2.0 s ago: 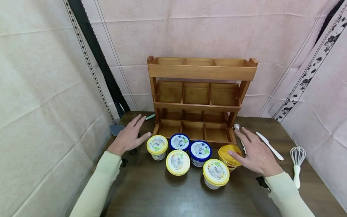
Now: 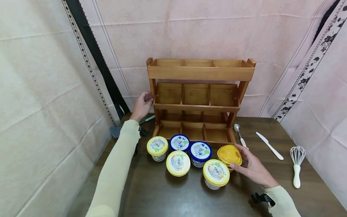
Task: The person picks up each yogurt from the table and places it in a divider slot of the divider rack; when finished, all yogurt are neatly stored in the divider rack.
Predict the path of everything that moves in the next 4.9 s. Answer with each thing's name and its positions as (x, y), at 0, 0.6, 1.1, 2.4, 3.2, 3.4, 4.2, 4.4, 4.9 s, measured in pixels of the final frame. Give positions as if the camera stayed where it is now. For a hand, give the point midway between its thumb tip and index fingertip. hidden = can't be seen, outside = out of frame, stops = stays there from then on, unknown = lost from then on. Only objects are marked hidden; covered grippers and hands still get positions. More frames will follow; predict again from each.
yogurt cup with orange-yellow lid: (229, 157) (228, 155) (231, 150) (223, 129) (219, 130) stops
right hand: (231, 154) (231, 152) (234, 146) (226, 123) (223, 126) (223, 126) (228, 123) (231, 124) (226, 140)

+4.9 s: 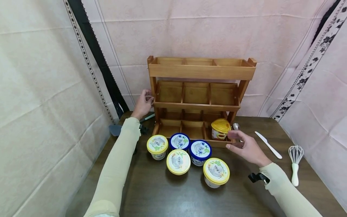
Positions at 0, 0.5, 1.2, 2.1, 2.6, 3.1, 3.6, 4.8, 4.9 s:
yogurt cup with yellow-rimmed lid: (216, 172) (216, 172) (216, 172) (218, 157) (212, 141) (207, 129) (203, 124) (194, 127) (193, 127)
right hand: (226, 139) (219, 159) (219, 170) (220, 154) (215, 138) (210, 127) (205, 123) (196, 126) (195, 127)

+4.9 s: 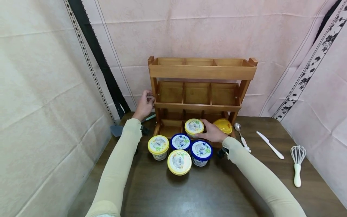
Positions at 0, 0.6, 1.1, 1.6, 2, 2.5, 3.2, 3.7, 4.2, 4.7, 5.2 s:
yogurt cup with blue-rimmed lid: (202, 153) (202, 153) (202, 153) (202, 153) (202, 153) (202, 153) (202, 152) (206, 148) (206, 138) (200, 131) (193, 126)
right hand: (196, 127) (197, 128) (199, 128) (202, 132) (203, 142) (203, 147) (203, 149) (208, 145) (207, 136) (202, 129) (195, 124)

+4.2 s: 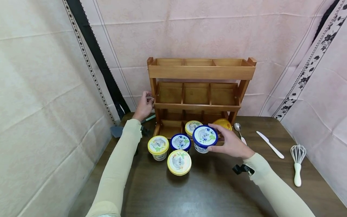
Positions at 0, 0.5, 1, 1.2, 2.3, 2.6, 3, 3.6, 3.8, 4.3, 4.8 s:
yogurt cup with blue-rimmed lid: (205, 138) (199, 131) (192, 126) (189, 124) (172, 123) (170, 123) (169, 126) stops
right hand: (207, 136) (202, 129) (194, 124) (191, 123) (173, 121) (171, 122) (170, 124) (170, 126) (170, 125) (171, 124) (176, 126)

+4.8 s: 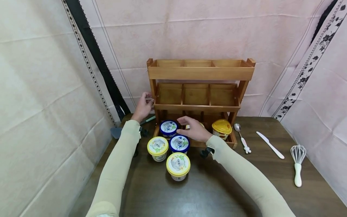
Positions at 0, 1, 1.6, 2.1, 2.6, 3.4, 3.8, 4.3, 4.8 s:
yogurt cup with blue-rimmed lid: (179, 145) (179, 145) (180, 144) (179, 144) (180, 139) (191, 125) (200, 115) (218, 100) (228, 93)
right hand: (176, 126) (180, 141) (179, 142) (180, 142) (181, 136) (192, 122) (203, 113) (220, 99) (230, 92)

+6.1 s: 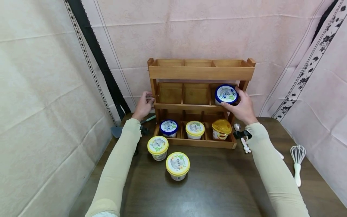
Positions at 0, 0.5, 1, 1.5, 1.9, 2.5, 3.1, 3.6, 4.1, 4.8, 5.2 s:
yogurt cup with yellow-rimmed lid: (178, 166) (178, 166) (178, 166) (178, 166) (178, 166) (178, 166) (178, 166) (178, 166) (177, 166) (179, 158) (181, 151)
right hand: (228, 94) (229, 96) (233, 96) (224, 106) (215, 112) (198, 126) (184, 147) (178, 161) (177, 163) (180, 157) (182, 150)

